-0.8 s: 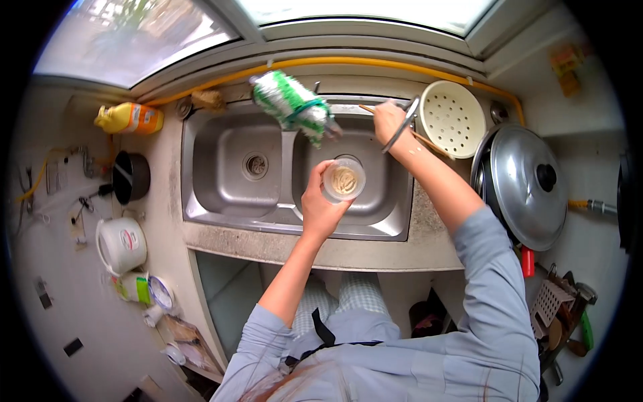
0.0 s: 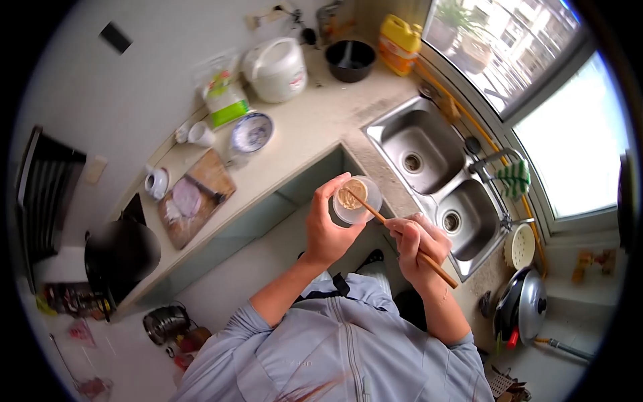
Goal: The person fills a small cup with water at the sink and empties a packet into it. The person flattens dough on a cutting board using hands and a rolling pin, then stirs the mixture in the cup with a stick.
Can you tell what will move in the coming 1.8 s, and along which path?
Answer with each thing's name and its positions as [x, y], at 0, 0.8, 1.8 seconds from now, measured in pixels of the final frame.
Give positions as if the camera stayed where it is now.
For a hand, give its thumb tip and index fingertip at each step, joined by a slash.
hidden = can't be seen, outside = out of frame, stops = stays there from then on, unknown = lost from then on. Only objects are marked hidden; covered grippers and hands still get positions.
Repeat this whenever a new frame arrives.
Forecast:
small clear plastic cup: [357, 199] [189, 212] [193, 191]
wooden stick: [402, 237] [183, 249] [196, 188]
left hand: [363, 213]/[341, 180] [204, 221]/[167, 201] [208, 202]/[172, 179]
right hand: [406, 222]/[391, 228] [160, 240]/[198, 238] [179, 154]/[203, 182]

